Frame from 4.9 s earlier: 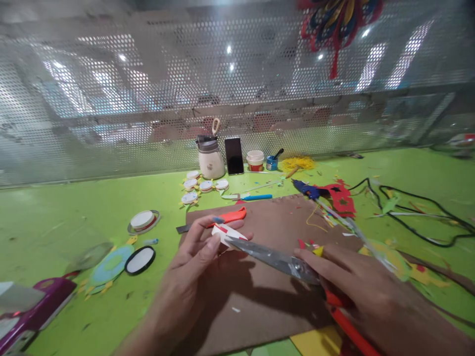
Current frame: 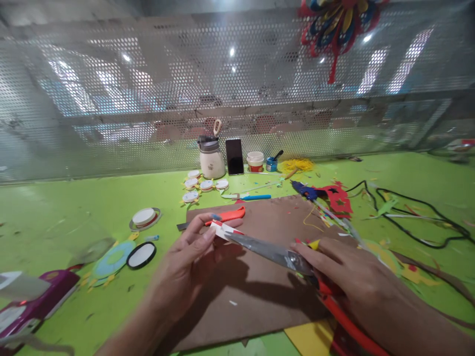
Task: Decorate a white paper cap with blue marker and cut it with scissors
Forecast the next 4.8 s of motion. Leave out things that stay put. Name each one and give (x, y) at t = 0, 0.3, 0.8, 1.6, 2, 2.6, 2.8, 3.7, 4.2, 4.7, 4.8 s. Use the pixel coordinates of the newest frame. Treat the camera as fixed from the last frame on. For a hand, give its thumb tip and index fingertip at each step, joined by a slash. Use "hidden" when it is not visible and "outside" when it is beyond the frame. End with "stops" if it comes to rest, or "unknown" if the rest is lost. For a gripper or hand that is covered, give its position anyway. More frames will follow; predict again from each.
large scissors with red and yellow handles: (301, 264) (301, 264) (302, 266) (304, 266) (303, 266) (303, 266) (303, 266) (305, 268) (304, 268) (305, 261) (313, 255)
right hand: (325, 271)/(293, 252) (328, 273)/(295, 254) (332, 274)/(296, 255) (330, 270)/(295, 252) (334, 274)/(296, 254) (337, 277)/(297, 256) (338, 277)/(298, 257) (338, 275)/(299, 259) (340, 280)/(300, 262) (333, 274)/(299, 255) (329, 266)/(298, 247)

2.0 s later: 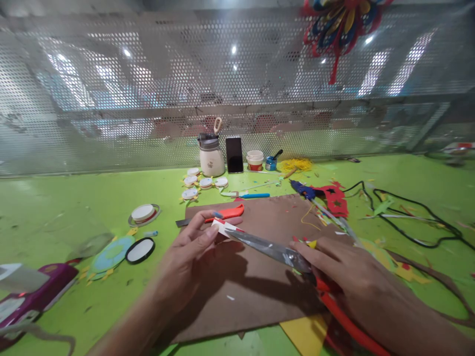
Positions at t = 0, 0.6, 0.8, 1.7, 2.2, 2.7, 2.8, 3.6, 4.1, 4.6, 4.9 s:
white paper cap with red trim: (225, 228) (224, 228) (225, 229) (227, 230) (226, 228) (221, 227) (221, 226) (223, 228) (237, 243) (234, 241) (231, 238)
large scissors with red and yellow handles: (299, 261) (299, 262) (299, 261) (301, 263) (300, 263) (301, 257) (309, 251) (289, 260) (328, 294) stops
left hand: (223, 227)/(226, 218) (221, 228)/(222, 219) (222, 227)/(222, 219) (223, 228)/(225, 221) (226, 229)/(224, 217) (225, 228)/(223, 219) (225, 229)/(222, 218) (223, 225)/(223, 220) (241, 242)/(242, 227) (243, 247)/(239, 229) (238, 247)/(234, 231)
right hand: (329, 270)/(293, 250) (332, 273)/(294, 253) (333, 273)/(294, 254) (333, 271)/(296, 256) (334, 276)/(296, 258) (328, 271)/(295, 251) (324, 263)/(295, 244) (299, 259)/(288, 251) (242, 244)/(242, 242) (245, 243)/(249, 253) (249, 238)/(248, 248)

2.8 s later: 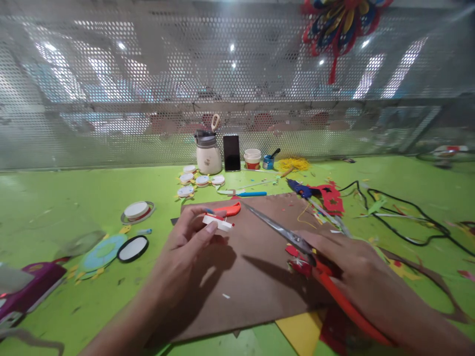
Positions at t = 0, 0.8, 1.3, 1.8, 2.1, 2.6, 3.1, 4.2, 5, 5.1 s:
white paper cap with red trim: (217, 223) (220, 226) (234, 241) (231, 240) (228, 236) (222, 234) (219, 231) (209, 225) (203, 222) (203, 223)
large scissors with red and yellow handles: (306, 249) (286, 259) (326, 292) (326, 292) (326, 292) (326, 292) (326, 292) (283, 263) stops
left hand: (221, 227)/(219, 216) (220, 223)/(220, 218) (237, 240)/(239, 225) (240, 245)/(236, 227) (234, 245)/(231, 229) (230, 247)/(224, 226) (231, 235)/(216, 221) (206, 217)/(213, 200) (213, 235)/(208, 203) (213, 235)/(208, 204)
right hand: (320, 261)/(292, 242) (295, 257)/(285, 249) (239, 243)/(239, 240) (242, 241)/(245, 251) (246, 236)/(245, 247) (239, 237)/(237, 249) (243, 230)/(244, 247) (285, 247)/(276, 238) (294, 263)/(281, 254) (297, 263)/(280, 253)

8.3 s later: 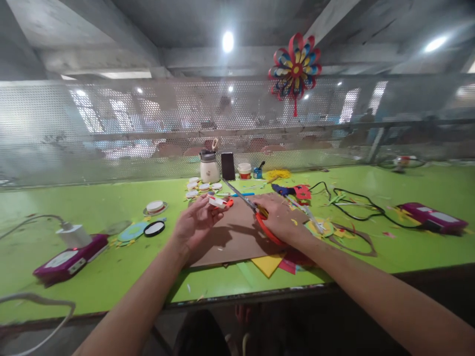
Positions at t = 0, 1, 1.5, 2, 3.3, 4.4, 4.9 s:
white paper cap with red trim: (217, 203) (207, 199) (211, 203) (211, 201) (207, 197) (217, 203) (222, 211)
large scissors with red and yellow handles: (257, 212) (257, 209) (256, 211) (256, 212) (263, 206) (283, 212) (283, 212)
left hand: (213, 198)/(212, 197) (200, 198)/(209, 186) (204, 197)/(215, 190) (206, 196)/(213, 190) (204, 197)/(211, 192) (207, 197)/(216, 196) (218, 209)/(228, 204)
right hand: (259, 214)/(248, 203) (260, 213)/(247, 202) (258, 216)/(246, 205) (258, 216)/(246, 206) (263, 211)/(261, 207) (244, 213)/(239, 204) (226, 217)/(229, 220)

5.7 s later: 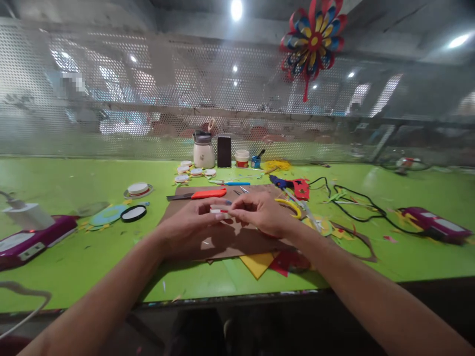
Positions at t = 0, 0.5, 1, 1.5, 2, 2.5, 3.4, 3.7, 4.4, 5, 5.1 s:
white paper cap with red trim: (220, 210) (216, 209) (214, 203) (213, 202) (215, 205) (217, 202) (219, 201) (220, 200) (218, 199) (216, 202) (216, 204)
left hand: (229, 218)/(234, 209) (222, 217)/(232, 199) (225, 210)/(223, 190) (221, 211)/(220, 183) (229, 214)/(222, 182) (227, 211)/(222, 184) (226, 209)/(226, 189) (220, 208)/(224, 188) (219, 206)/(221, 187) (222, 209)/(225, 193) (223, 208)/(225, 194)
right hand: (230, 215)/(231, 219) (227, 216)/(225, 217) (230, 213)/(224, 203) (227, 215)/(221, 206) (223, 217)/(222, 212) (225, 211)/(223, 210) (227, 210)/(222, 202) (229, 208)/(223, 200) (233, 205)/(222, 199) (229, 212)/(221, 207) (228, 213)/(220, 206)

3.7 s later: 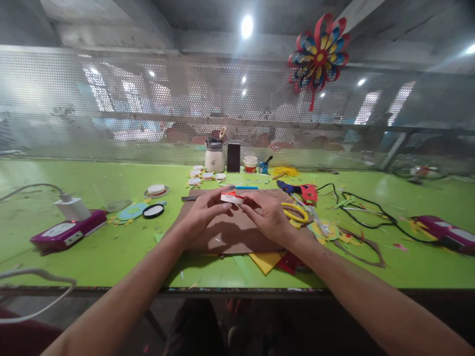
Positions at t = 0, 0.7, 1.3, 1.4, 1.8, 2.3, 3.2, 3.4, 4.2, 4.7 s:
white paper cap with red trim: (232, 199) (231, 198) (228, 201) (227, 202) (217, 200) (175, 196) (185, 192) (185, 194) (179, 186) (224, 190)
left hand: (232, 206)/(236, 189) (231, 204)/(233, 187) (234, 207)/(236, 193) (235, 206)/(236, 194) (219, 197)/(219, 193) (182, 194)/(178, 190) (189, 186)/(187, 182) (188, 187)/(186, 183) (187, 184)/(184, 180) (230, 194)/(224, 173)
right hand: (240, 207)/(234, 200) (244, 204)/(234, 198) (240, 210)/(232, 205) (239, 211)/(231, 204) (246, 208)/(241, 207) (246, 215)/(240, 215) (244, 219)/(239, 221) (244, 218)/(239, 219) (244, 218)/(239, 219) (245, 205)/(245, 209)

